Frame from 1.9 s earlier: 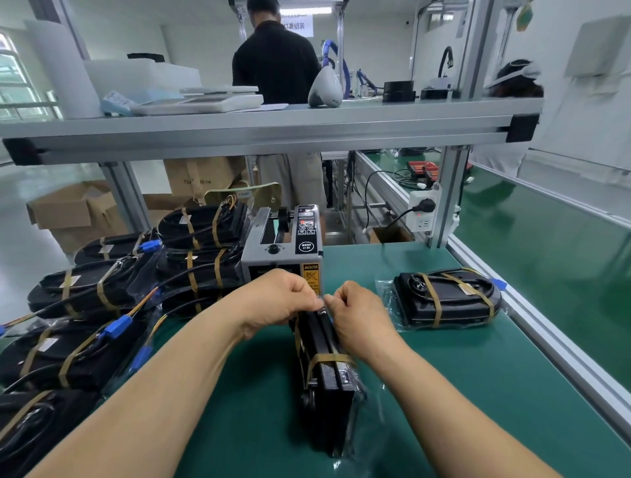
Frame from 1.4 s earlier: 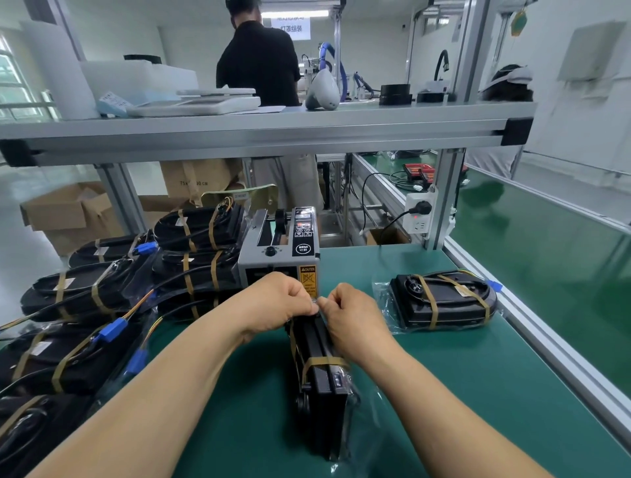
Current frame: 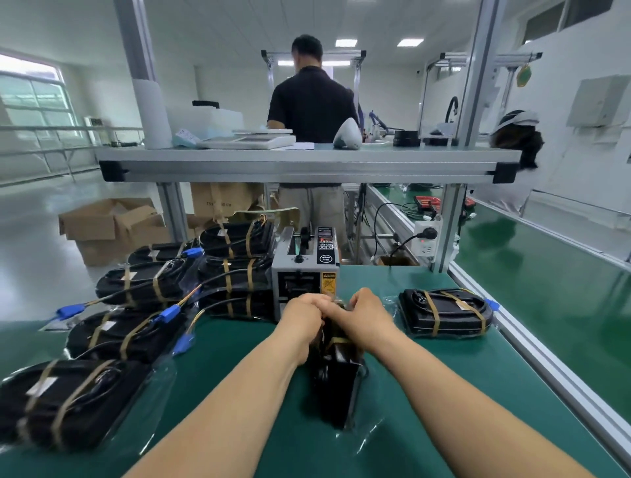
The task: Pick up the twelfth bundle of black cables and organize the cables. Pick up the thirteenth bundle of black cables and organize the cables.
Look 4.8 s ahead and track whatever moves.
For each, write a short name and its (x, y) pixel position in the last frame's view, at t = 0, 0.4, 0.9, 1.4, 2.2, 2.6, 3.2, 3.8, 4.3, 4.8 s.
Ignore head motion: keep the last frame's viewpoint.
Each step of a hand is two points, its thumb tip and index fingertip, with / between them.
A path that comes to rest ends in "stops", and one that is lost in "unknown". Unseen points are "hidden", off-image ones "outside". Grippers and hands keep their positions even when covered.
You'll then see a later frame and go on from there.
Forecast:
black banded cable bundle with clear wrap: (337, 365) (363, 385) outside (269, 421) (62, 346) (83, 327) (90, 330) (119, 317) (122, 319) (124, 321)
black banded cable bundle with clear wrap: (445, 312) (445, 312) (445, 312) (445, 312) (445, 312) (445, 312) (445, 312) (445, 312) (436, 315) (435, 320)
left hand: (316, 309)/(335, 299) (275, 334)/(283, 328) (288, 400)/(299, 373) (214, 367)/(230, 387) (22, 331)/(33, 333) (44, 317)/(54, 316) (48, 319)/(51, 326) (185, 288)/(172, 296) (398, 303)/(379, 288) (433, 300)/(414, 282)
right hand: (315, 299)/(348, 309) (365, 337)/(367, 322) (370, 387)/(357, 376) (362, 360)/(353, 351) (127, 342)/(134, 326) (129, 338)/(141, 313) (128, 354)/(145, 319) (302, 329)/(305, 306) (459, 320)/(477, 311) (473, 303)/(480, 315)

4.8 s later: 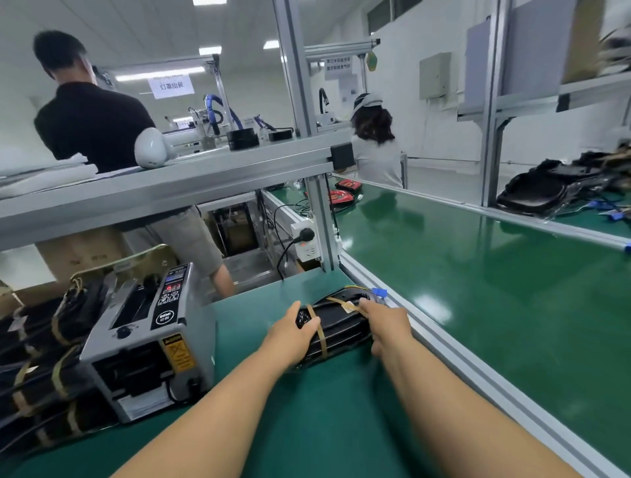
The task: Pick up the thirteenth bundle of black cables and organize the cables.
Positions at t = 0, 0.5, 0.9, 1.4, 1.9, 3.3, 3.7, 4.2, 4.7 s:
black banded cable bundle with clear wrap: (337, 325) (301, 379) (259, 446) (264, 450) (273, 441) (278, 422) (263, 423) (261, 420) (261, 417)
left hand: (315, 315)/(297, 298) (261, 439)/(239, 411) outside (102, 437)/(82, 417) outside/(143, 477) (135, 462)/(143, 447) (124, 443)/(134, 428) (131, 413)/(131, 405) (123, 373)/(126, 379)
right hand: (357, 302)/(370, 310) (286, 367)/(318, 313) outside/(122, 435) outside/(112, 445) (132, 475)/(148, 412) outside/(167, 385) (140, 466)/(166, 365) (144, 458)/(168, 362) (149, 459)/(175, 359)

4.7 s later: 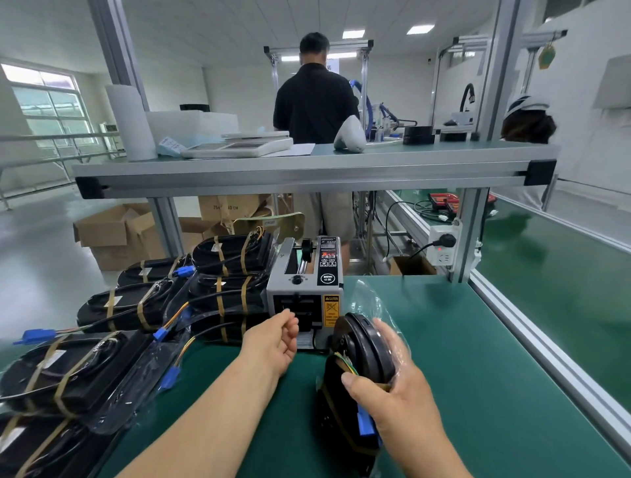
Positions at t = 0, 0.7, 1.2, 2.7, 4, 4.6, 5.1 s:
black banded cable bundle with clear wrap: (355, 390) (347, 392) (344, 395) (335, 394) stops
left hand: (290, 311)/(295, 317) (293, 308)/(289, 312) (298, 307)/(296, 311) (335, 322)/(327, 327) (327, 330)/(317, 336) (326, 328)/(323, 330) (329, 325)/(322, 316)
right hand: (344, 388)/(362, 318) (330, 385)/(349, 326) (326, 390)/(342, 328) (317, 402)/(332, 327) (312, 406)/(330, 324) (310, 407)/(329, 325) (316, 403)/(334, 324)

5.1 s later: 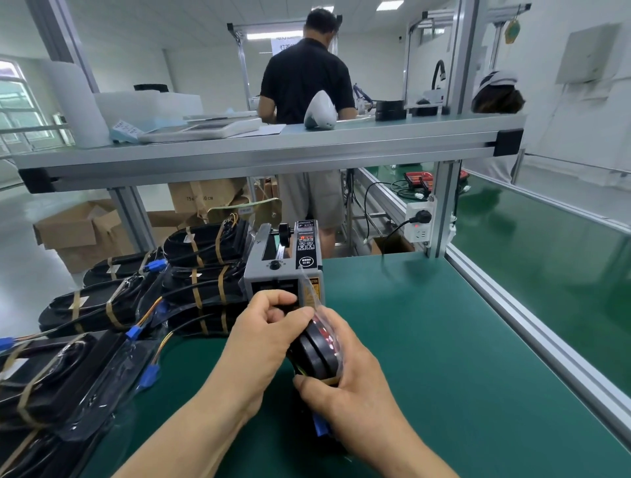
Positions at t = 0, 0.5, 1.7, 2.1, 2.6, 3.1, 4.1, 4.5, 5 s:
black banded cable bundle with clear wrap: (315, 375) (315, 375) (311, 374) (319, 380) (340, 396) (336, 395) (346, 396) (344, 402) (341, 402)
left hand: (308, 307)/(301, 299) (298, 296)/(302, 298) (314, 344)/(295, 294) (338, 400)/(311, 306) outside/(340, 386) (273, 323)/(285, 329) (306, 317)/(301, 329) (346, 381)/(340, 394) (341, 379)/(337, 394)
right hand: (298, 385)/(313, 306) (299, 383)/(312, 307) (291, 393)/(310, 306) (312, 430)/(344, 321) (374, 393)/(358, 368) (354, 408)/(352, 363) (357, 402)/(361, 356) (356, 409)/(348, 363) (362, 401)/(344, 368)

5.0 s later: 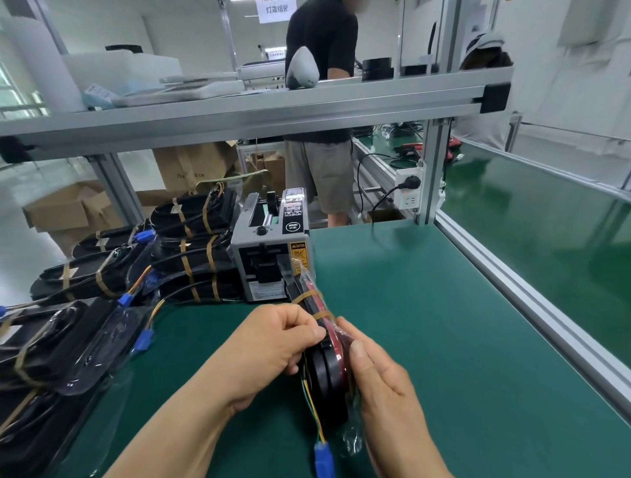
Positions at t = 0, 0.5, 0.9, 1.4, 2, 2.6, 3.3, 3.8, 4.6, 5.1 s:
left hand: (324, 331)/(319, 343) (323, 329)/(318, 343) (323, 328)/(321, 339) (323, 327)/(318, 326) (334, 349)/(323, 332) (334, 329)/(315, 331) (344, 339)/(313, 333) (335, 345)/(309, 336) (301, 255)/(306, 270) (274, 263)/(284, 275)
right hand: (343, 348)/(328, 322) (344, 352)/(327, 327) (345, 342)/(330, 326) (342, 349)/(328, 327) (353, 348)/(336, 323) (347, 348)/(330, 328) (310, 287)/(329, 268) (302, 265)/(316, 281) (288, 272)/(314, 284) (317, 262)/(327, 281)

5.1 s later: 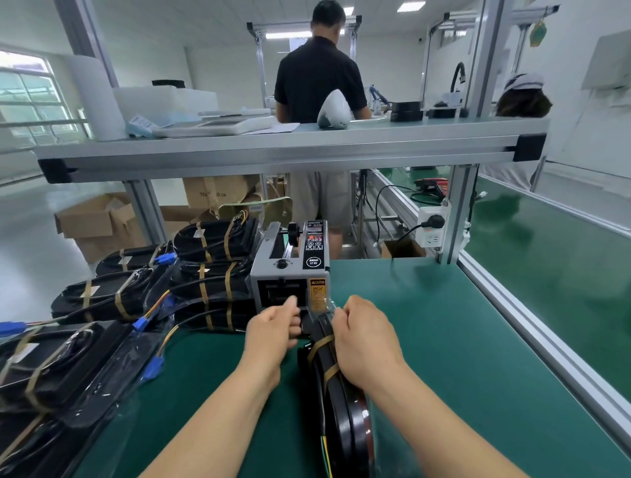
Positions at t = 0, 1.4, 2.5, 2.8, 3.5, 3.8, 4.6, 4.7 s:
left hand: (293, 299)/(301, 311) (323, 309)/(319, 318) (340, 310)/(329, 315) (339, 310)/(327, 318) (339, 308)/(331, 316) (332, 325)/(325, 318) (326, 311)/(323, 316) (324, 312)/(322, 317)
right hand: (338, 303)/(347, 326) (350, 299)/(359, 325) (351, 299)/(360, 324) (349, 299)/(360, 325) (344, 300)/(355, 325) (343, 299)/(350, 326) (345, 307)/(350, 330) (346, 304)/(351, 328)

